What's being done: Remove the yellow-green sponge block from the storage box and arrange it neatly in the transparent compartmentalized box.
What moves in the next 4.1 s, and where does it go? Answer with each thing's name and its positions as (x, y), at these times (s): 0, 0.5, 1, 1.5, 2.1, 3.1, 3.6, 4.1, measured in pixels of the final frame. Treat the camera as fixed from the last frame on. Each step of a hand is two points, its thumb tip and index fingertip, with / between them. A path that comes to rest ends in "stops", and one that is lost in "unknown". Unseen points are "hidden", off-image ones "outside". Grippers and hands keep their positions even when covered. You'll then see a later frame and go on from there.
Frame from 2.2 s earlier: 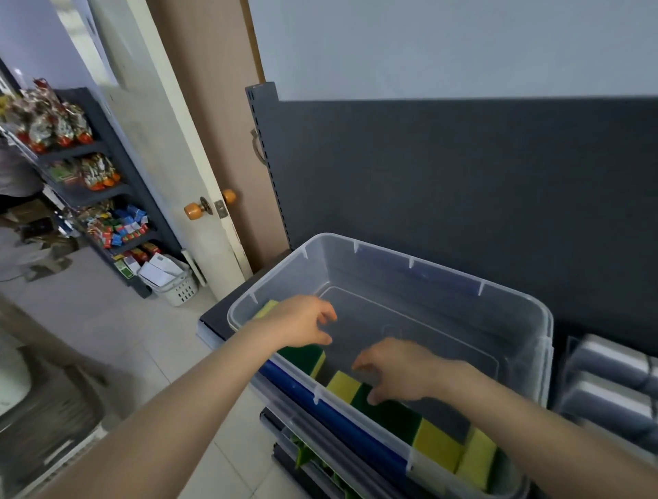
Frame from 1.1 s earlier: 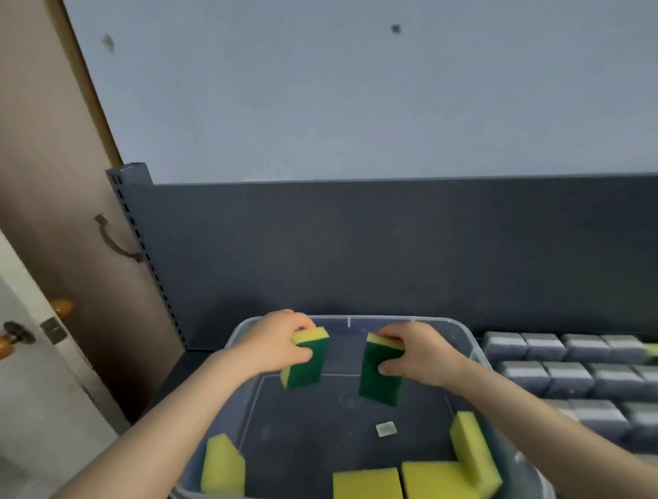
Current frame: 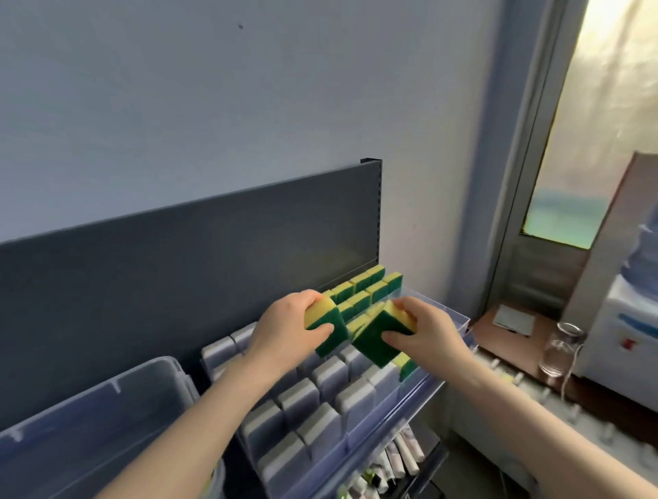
yellow-green sponge: (327, 325) (411, 297) (405, 268) (400, 271) (410, 268) (403, 297) (407, 293) (414, 287)
yellow-green sponge: (383, 333) (471, 308) (451, 283) (428, 277) (421, 276) (412, 293) (416, 287) (425, 280)
left hand: (333, 322)/(329, 296) (407, 297)/(397, 280) (398, 272)/(390, 261) (397, 278)/(385, 270) (407, 280)/(402, 273) (404, 304)/(393, 292) (414, 302)/(400, 286) (392, 287)/(376, 277)
right hand: (383, 332)/(385, 305) (474, 309)/(475, 289) (452, 284)/(455, 269) (430, 279)/(431, 265) (422, 283)/(421, 271) (412, 293)/(405, 295) (419, 292)/(405, 291) (410, 276)/(392, 266)

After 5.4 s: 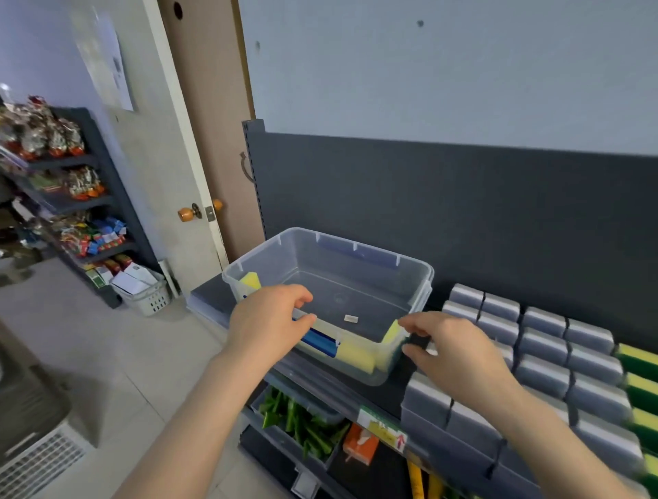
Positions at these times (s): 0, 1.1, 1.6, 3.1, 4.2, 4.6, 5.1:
yellow-green sponge: (250, 282) (250, 282) (264, 297) (300, 249) (457, 329) outside outside
yellow-green sponge: (316, 329) (316, 329) (310, 303) (326, 264) (524, 410) outside outside
left hand: (313, 309)/(313, 291) (252, 273)/(274, 277) (286, 284)/(288, 286) (302, 248)/(313, 233) (472, 350)/(488, 317) outside outside
right hand: (405, 341)/(393, 312) (309, 313)/(312, 309) (304, 299)/(309, 288) (327, 261)/(336, 255) (523, 410)/(576, 383) outside outside

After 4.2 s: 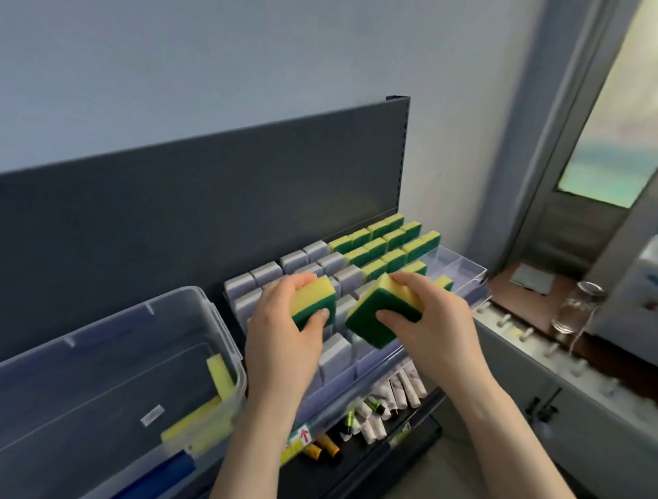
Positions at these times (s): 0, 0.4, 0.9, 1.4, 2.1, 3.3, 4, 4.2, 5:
yellow-green sponge: (314, 303) (448, 293) (466, 246) (449, 225) (442, 233) (442, 258) (459, 245) (459, 245) hidden
yellow-green sponge: (382, 311) (523, 300) (530, 261) (490, 228) (467, 231) (455, 250) (467, 243) (467, 243) hidden
left hand: (326, 309)/(319, 277) (450, 302)/(442, 271) (467, 253)/(457, 233) (444, 233)/(435, 215) (438, 247)/(432, 232) (442, 264)/(432, 250) (446, 232)/(428, 218) (433, 241)/(413, 230) (302, 375)/(268, 366)
right hand: (382, 311)/(385, 271) (520, 304)/(521, 269) (527, 268)/(526, 242) (487, 234)/(483, 215) (468, 238)/(465, 221) (455, 254)/(446, 255) (461, 235)/(442, 222) (454, 228)/(436, 215) (358, 296)/(333, 289)

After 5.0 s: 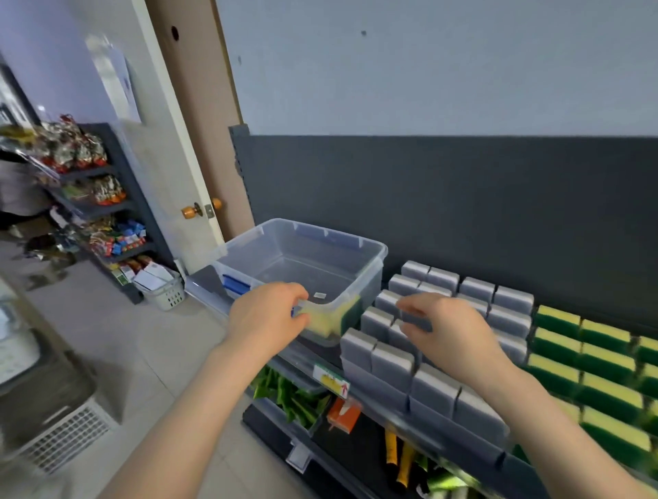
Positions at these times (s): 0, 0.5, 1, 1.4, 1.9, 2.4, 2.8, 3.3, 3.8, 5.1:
yellow-green sponge: (319, 320) (319, 320) (319, 320) (319, 320) (314, 320) (292, 267) (288, 286) (296, 269) (303, 219) (569, 422)
yellow-green sponge: (347, 314) (347, 314) (347, 314) (347, 314) (344, 319) (329, 310) (327, 312) (322, 279) (316, 235) outside
left hand: (311, 309)/(310, 289) (282, 282)/(286, 267) (307, 281)/(311, 270) (309, 305)/(315, 296) (304, 312)/(311, 308) (283, 277)/(288, 263) (288, 286)/(310, 274) (298, 271)/(308, 258) (305, 221)/(308, 207) (582, 449)/(585, 408)
right hand: (404, 319)/(395, 297) (339, 293)/(335, 276) (323, 275)/(326, 268) (348, 294)/(342, 295) (351, 302)/(347, 300) (339, 276)/(331, 276) (326, 311)/(333, 296) (321, 284)/(332, 275) (321, 240)/(331, 223) outside

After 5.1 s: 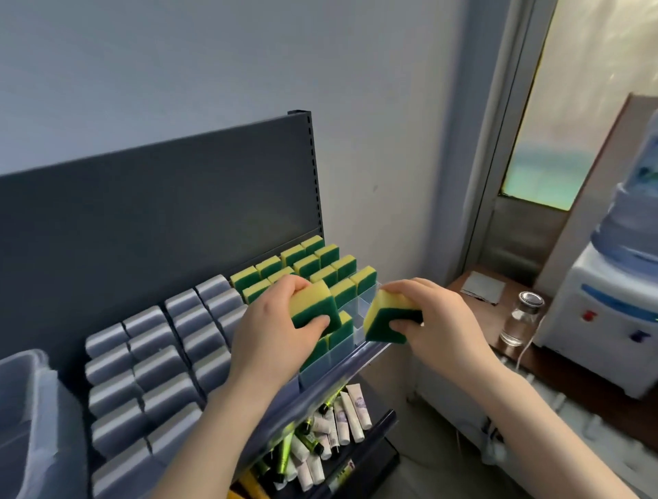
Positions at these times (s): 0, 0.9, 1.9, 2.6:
yellow-green sponge: (315, 310) (331, 274) (363, 295) (365, 310)
yellow-green sponge: (391, 317) (381, 267) (390, 279) (384, 294)
left hand: (329, 314)/(314, 294) (335, 271)/(321, 259) (367, 293)/(355, 275) (365, 311)/(358, 302)
right hand: (398, 320)/(380, 287) (386, 274)/(377, 252) (388, 280)/(371, 268) (385, 294)/(370, 293)

